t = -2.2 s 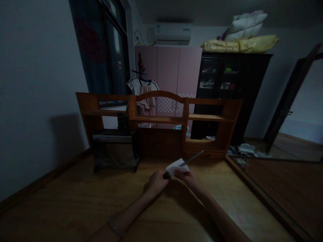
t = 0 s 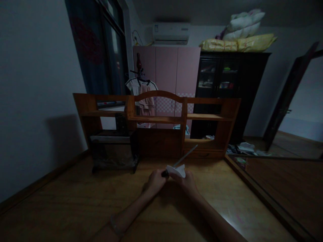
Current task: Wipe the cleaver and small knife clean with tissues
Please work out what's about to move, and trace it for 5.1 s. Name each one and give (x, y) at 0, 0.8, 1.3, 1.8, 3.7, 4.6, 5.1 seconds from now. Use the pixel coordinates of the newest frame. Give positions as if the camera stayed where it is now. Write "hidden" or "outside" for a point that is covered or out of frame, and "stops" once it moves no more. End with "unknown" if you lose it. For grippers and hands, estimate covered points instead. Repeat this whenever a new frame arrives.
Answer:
white tissue: (177, 171) (177, 170) (178, 172) (178, 172) hidden (183, 164) (177, 167)

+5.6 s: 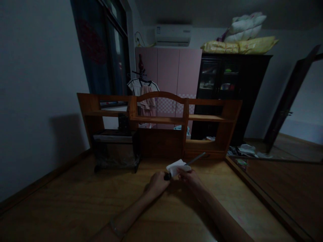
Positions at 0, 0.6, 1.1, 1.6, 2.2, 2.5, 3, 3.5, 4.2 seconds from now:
white tissue: (178, 167) (176, 166) (177, 167) (177, 170) (177, 167) (177, 166) (176, 165) (183, 161) hidden

